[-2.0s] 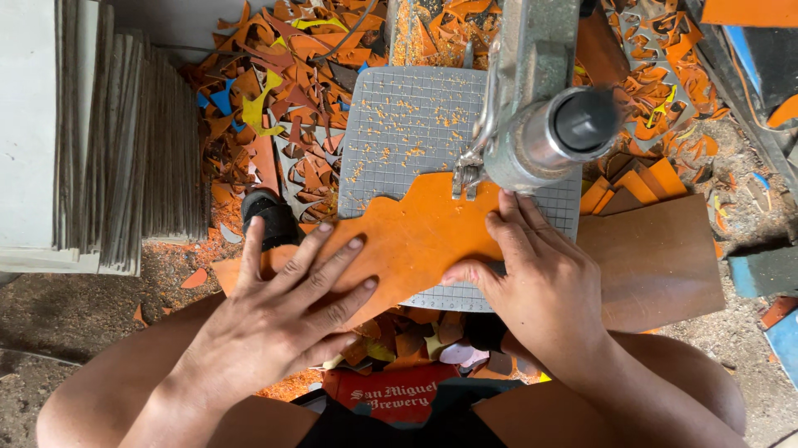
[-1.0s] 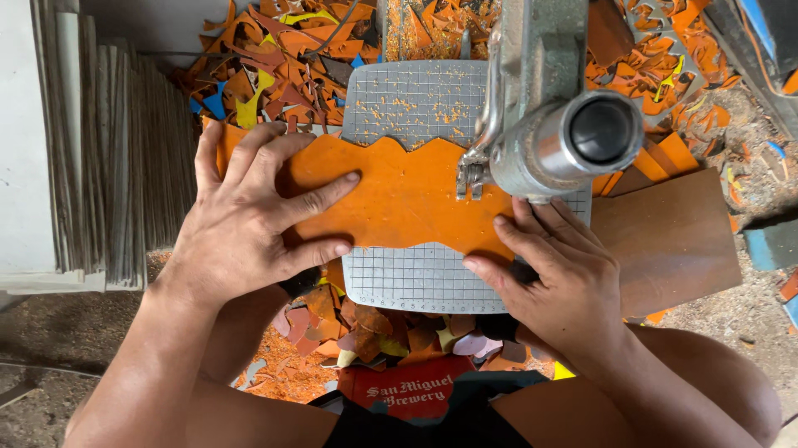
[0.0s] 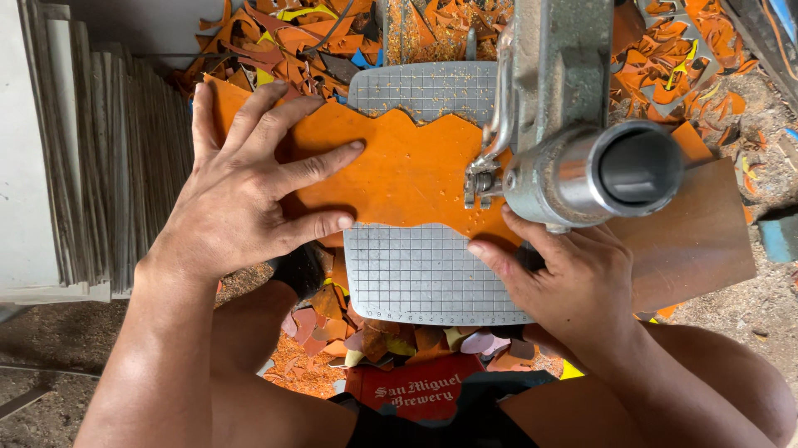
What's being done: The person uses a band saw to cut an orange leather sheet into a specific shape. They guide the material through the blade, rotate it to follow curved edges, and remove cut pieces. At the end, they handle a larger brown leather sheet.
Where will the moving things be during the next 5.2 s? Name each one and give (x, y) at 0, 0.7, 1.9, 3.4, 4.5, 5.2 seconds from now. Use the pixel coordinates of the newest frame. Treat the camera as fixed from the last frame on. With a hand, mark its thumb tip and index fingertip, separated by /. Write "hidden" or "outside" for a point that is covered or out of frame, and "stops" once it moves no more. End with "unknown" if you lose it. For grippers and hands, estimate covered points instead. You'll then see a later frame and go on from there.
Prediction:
orange leather sheet: (374, 168) (374, 167) (385, 248) (393, 325) (413, 300) (447, 291)
left hand: (352, 231)/(354, 159) (358, 236)/(350, 167) (414, 333)/(366, 259) (405, 378)/(379, 315) (440, 377)/(422, 307) (474, 359)/(454, 299)
right hand: (477, 251)/(505, 214) (483, 234)/(509, 197) (518, 184)/(520, 151) (547, 256)/(532, 218) (521, 325)/(529, 266) (544, 296)/(536, 227)

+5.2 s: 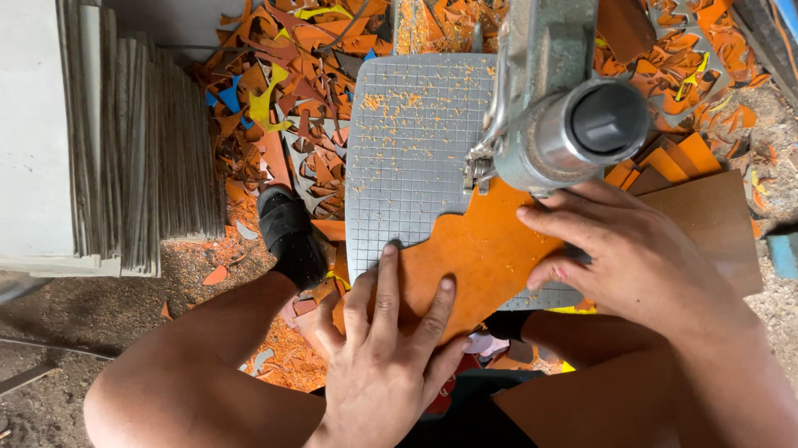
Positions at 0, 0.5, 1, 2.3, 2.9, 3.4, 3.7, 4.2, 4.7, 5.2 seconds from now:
orange leather sheet: (443, 274) (445, 265) (416, 254) (401, 191) (397, 156) (399, 130) (391, 128) (388, 112) (398, 87) (406, 69)
left hand: (466, 340)/(448, 280) (465, 331)/(446, 271) (439, 322)/(429, 258) (381, 255)/(397, 188) (370, 214)/(388, 157) (372, 187)/(387, 132) (417, 219)/(424, 152) (429, 205)/(432, 141) (430, 184)/(438, 124) (432, 169)/(442, 108)
right hand: (537, 283)/(532, 215) (534, 274)/(528, 205) (517, 275)/(523, 209) (464, 250)/(505, 200) (453, 232)/(499, 187) (453, 227)/(497, 185) (483, 238)/(511, 184) (489, 216)/(503, 192) (485, 208)/(523, 201) (488, 187)/(520, 178)

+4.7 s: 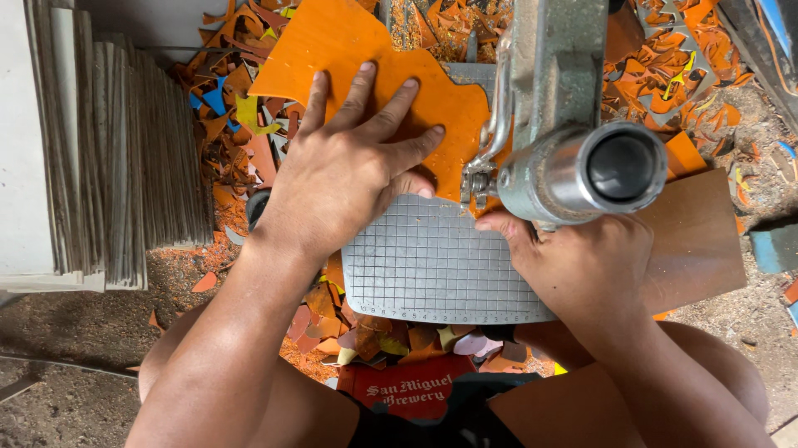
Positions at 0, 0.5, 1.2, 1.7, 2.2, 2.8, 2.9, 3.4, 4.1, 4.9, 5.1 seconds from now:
orange leather sheet: (393, 100) (401, 82) (319, 101) (333, 243) (352, 251) (385, 292) (383, 282) (425, 263) (442, 262) (434, 251) (434, 247)
small orange leather cutout: hidden hidden (505, 218) (492, 363) hidden hidden hidden hidden hidden hidden hidden
left hand: (427, 198)/(434, 137) (429, 183)/(438, 120) (385, 214)/(402, 171) (412, 317)/(422, 261) (337, 332)/(359, 218) (337, 372)/(373, 259) (343, 356)/(381, 250) (424, 338)/(441, 264) (458, 336)/(448, 263) (435, 322)/(441, 250) (428, 315)/(439, 243)
right hand: (483, 221)/(521, 214) (487, 202)/(519, 193) (551, 226)/(544, 204) (490, 333)/(495, 292) (486, 292)/(483, 274) (516, 306)/(525, 293) (518, 315)/(527, 303) (516, 328)/(515, 252) (536, 296)/(525, 247) (513, 294)/(512, 240) (510, 291)/(508, 237)

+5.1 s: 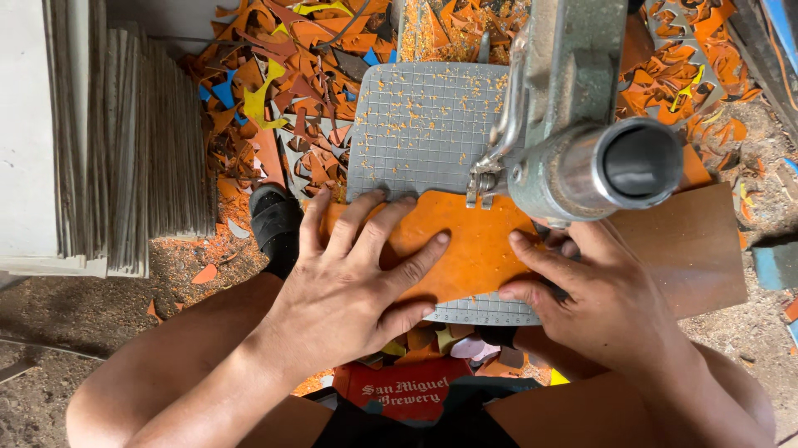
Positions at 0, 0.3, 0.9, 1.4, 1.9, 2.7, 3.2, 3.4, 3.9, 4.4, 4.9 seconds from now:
orange leather sheet: (439, 245) (438, 237) (441, 223) (438, 208) (433, 186) (449, 144) (455, 126) (461, 123) (479, 99) (491, 90) (500, 98)
left hand: (430, 313)/(445, 241) (425, 304)/(441, 233) (430, 288)/(443, 220) (428, 272)/(441, 207) (423, 251)/(434, 188) (413, 203)/(421, 138) (415, 176)/(421, 108) (416, 166)/(422, 97) (429, 141)/(437, 67) (452, 121)/(448, 53) (477, 267)/(452, 236)
right hand: (513, 293)/(513, 239) (505, 290)/(512, 236) (512, 273)/(517, 223) (506, 259)/(515, 209) (494, 247)/(512, 206) (482, 231)/(509, 186) (512, 239)/(533, 205) (557, 232)/(541, 226) (544, 231)/(532, 230) (522, 240)/(527, 223) (503, 246)/(524, 205)

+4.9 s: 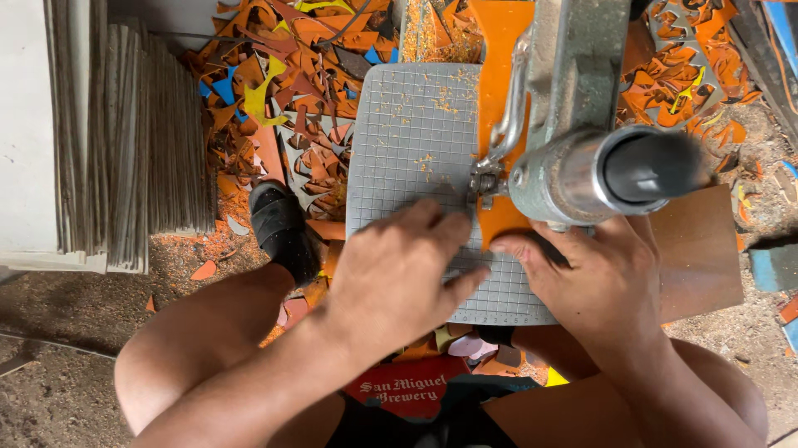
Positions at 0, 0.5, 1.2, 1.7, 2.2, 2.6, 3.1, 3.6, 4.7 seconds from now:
orange leather sheet: (501, 100) (571, 139) (583, 132) (590, 118) (627, 92) (645, 63) (477, 38) (373, 198) (401, 176)
left hand: (476, 268)/(452, 237) (447, 249)/(447, 244) (445, 229)/(448, 220) (446, 212)/(447, 199) (446, 197)/(453, 177) (445, 167)/(494, 121) (404, 220)/(419, 159) (412, 315)/(440, 286) (404, 242)/(428, 198)
right hand: (502, 246)/(524, 207) (501, 257)/(521, 224) (496, 242)/(520, 212) (497, 223)/(514, 204) (504, 211)/(525, 198) (528, 201)/(546, 173) (568, 284)/(547, 257) (490, 260)/(490, 235) (505, 227)/(513, 217)

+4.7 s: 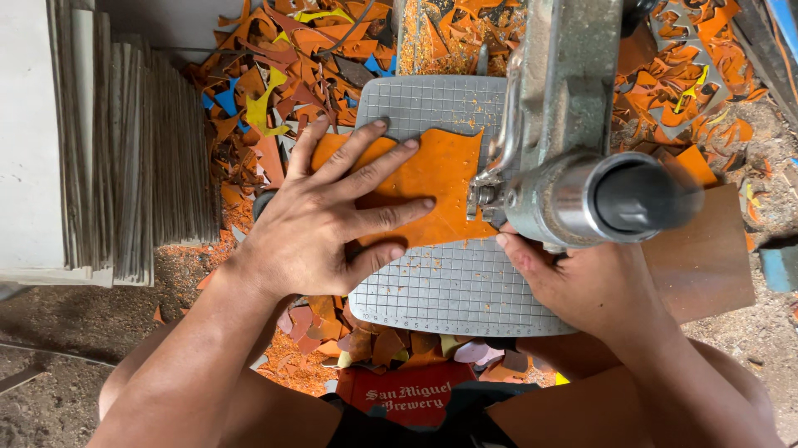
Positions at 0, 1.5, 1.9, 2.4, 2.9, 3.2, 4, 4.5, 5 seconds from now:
orange leather sheet: (399, 189) (401, 214) (406, 227) (428, 259) (468, 279) (488, 277) (491, 266) (493, 257) (497, 243)
left hand: (403, 256)/(427, 211) (434, 270)/(432, 216) (450, 278)/(441, 222) (481, 298)/(453, 230) (404, 305)/(423, 248) (426, 311)/(427, 259) (404, 291)/(424, 230) (413, 276)/(428, 215) (415, 263)/(431, 202)
right hand: (504, 239)/(513, 228) (533, 197)/(553, 180) (534, 187)/(549, 170) (519, 178)/(535, 142) (510, 325)/(507, 281) (530, 317)/(544, 280) (490, 339)/(527, 284) (494, 322)/(531, 264) (503, 305)/(535, 244)

